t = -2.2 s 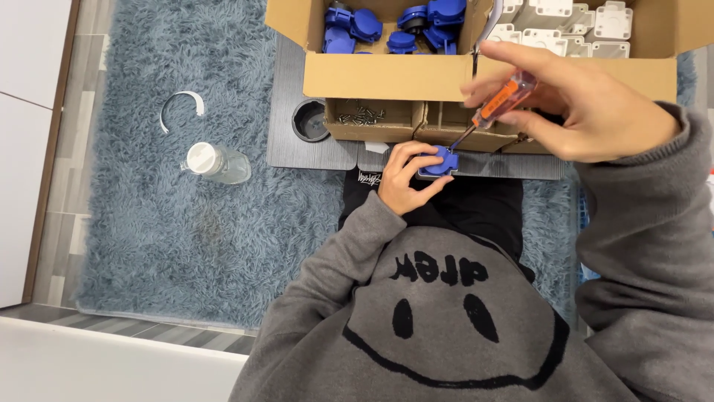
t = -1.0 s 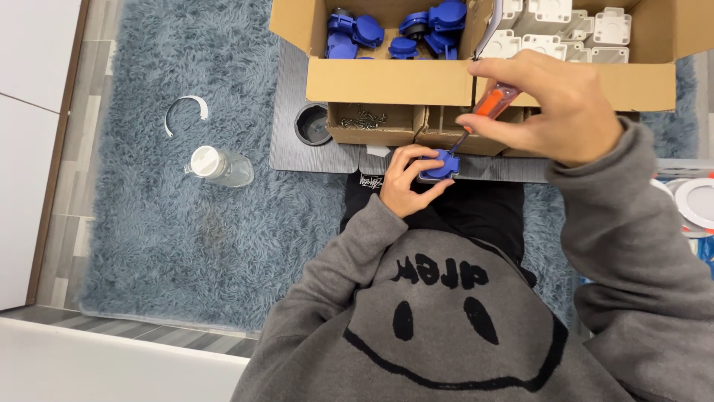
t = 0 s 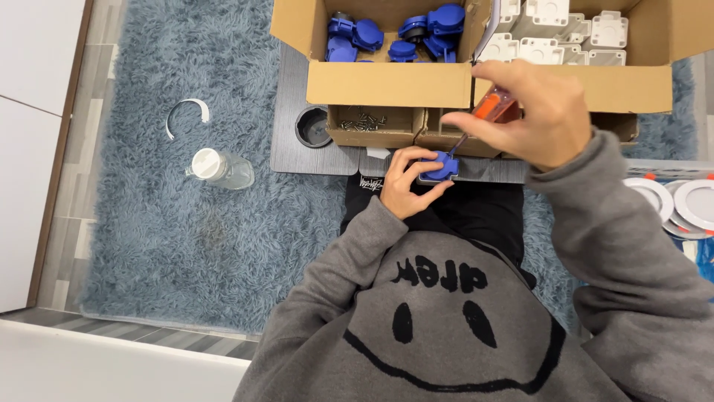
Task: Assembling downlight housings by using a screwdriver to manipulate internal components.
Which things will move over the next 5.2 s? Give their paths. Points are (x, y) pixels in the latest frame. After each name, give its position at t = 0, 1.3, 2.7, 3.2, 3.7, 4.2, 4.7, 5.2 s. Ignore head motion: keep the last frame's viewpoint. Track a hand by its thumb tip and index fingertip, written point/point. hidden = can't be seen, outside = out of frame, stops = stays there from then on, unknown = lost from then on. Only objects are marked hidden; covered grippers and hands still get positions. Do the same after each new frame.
right hand: (451, 115)/(479, 68) (497, 140)/(470, 74) (468, 127)/(462, 69) (453, 110)/(474, 73) (474, 133)/(465, 80) (467, 119)/(461, 66) (458, 108)/(466, 65) (496, 131)/(463, 72)

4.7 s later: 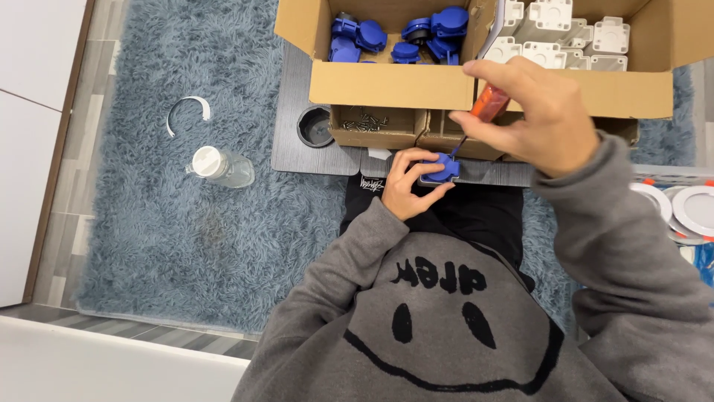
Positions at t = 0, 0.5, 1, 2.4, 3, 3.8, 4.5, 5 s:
orange-handled screwdriver: (480, 113) (479, 125) (484, 115) (409, 116) (511, 163) (531, 192) stops
small metal screw: hidden hidden hidden hidden (404, 127) (409, 158) stops
left hand: (449, 184)/(441, 167) (448, 184)/(440, 167) (449, 184)/(441, 166) (450, 180)/(439, 166) (414, 163)/(400, 141) (402, 159)/(407, 150) stops
right hand: (462, 110)/(470, 66) (499, 133)/(468, 74) (452, 105)/(486, 60) (401, 127)/(419, 115) (533, 171)/(571, 171) (565, 201)/(607, 200) (563, 205)/(607, 205) (552, 205)/(597, 205)

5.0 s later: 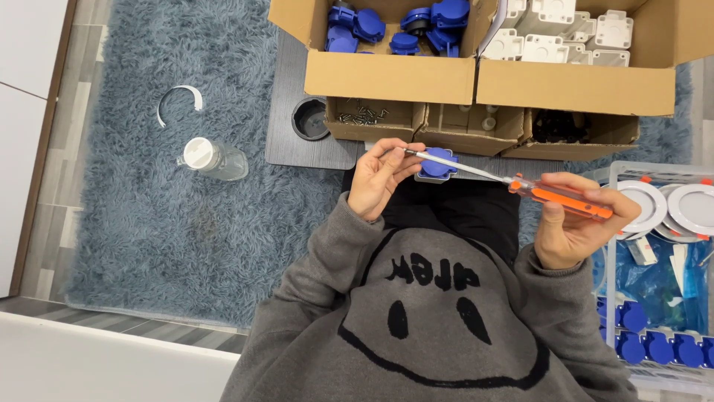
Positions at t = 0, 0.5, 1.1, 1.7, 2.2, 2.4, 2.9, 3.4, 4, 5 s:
orange-handled screwdriver: (523, 188) (565, 175) (518, 130) (494, 140) (479, 142) (476, 148) (485, 143) (472, 149) (475, 144) (470, 150)
small metal screw: (407, 151) (435, 178) (449, 166) (446, 172) hidden hidden hidden hidden hidden hidden
left hand: (398, 153)/(403, 146) (430, 181)/(431, 177) (448, 182)/(445, 153) (446, 180)/(443, 156) stops
right hand: (549, 199)/(594, 200) (600, 172)/(694, 147) (530, 120)/(588, 80) (481, 139)/(520, 90) (478, 148)/(477, 97) (496, 163)/(476, 102) (442, 140)/(485, 100) (485, 168)/(467, 105) (467, 145)/(461, 97) (463, 151)/(453, 111)

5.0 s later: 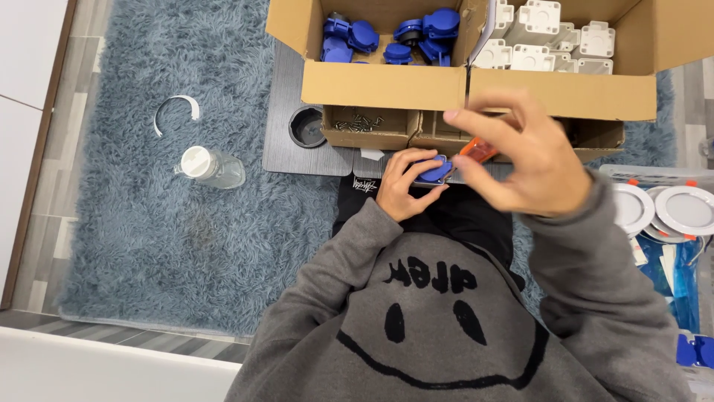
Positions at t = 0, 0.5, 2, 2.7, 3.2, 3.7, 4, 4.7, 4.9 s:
orange-handled screwdriver: (469, 153) (470, 153) (468, 159) (473, 155) (481, 155) (496, 154) (474, 131) (404, 112) (408, 112)
right hand: (462, 154)/(452, 115) (450, 154)/(461, 114) (482, 179)/(460, 125) (482, 169)/(461, 112) (447, 151)/(479, 111) (499, 144)/(535, 101) (496, 129)/(542, 118) (401, 122)/(417, 111) (406, 121)/(424, 111)

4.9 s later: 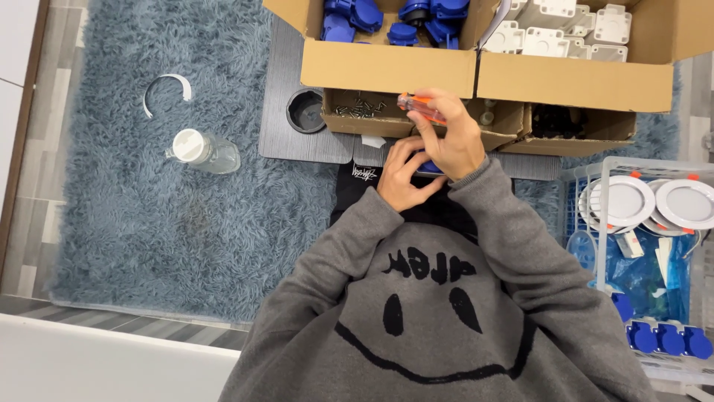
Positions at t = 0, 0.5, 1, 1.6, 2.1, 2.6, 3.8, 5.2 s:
orange-handled screwdriver: (411, 103) (492, 139) (514, 168) (522, 176) (530, 183) (459, 196) (420, 141) (432, 153)
small metal screw: hidden (385, 109) (401, 141) (407, 154) (419, 185) hidden hidden hidden
left hand: (447, 173)/(438, 153) (438, 172)/(427, 142) (396, 151)/(401, 134) (403, 163)/(400, 152) (413, 190)/(416, 184) (462, 220)/(463, 178) (430, 151)/(418, 100) (431, 145)/(462, 112)
right hand: (408, 113)/(427, 103) (511, 146)/(550, 144) (548, 175)/(589, 174) (559, 181)/(602, 177) (561, 184)/(616, 160) (448, 200)/(479, 165) (435, 181)/(456, 160) (434, 183)/(455, 161)

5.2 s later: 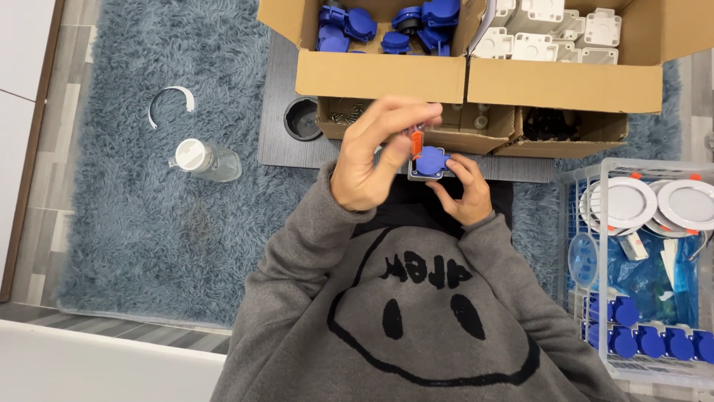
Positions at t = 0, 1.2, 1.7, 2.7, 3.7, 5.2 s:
left hand: (413, 137)/(442, 104) (426, 143)/(442, 108) (430, 144)/(447, 111) (437, 144)/(446, 109) (428, 140)/(451, 114) (422, 136)/(451, 110)

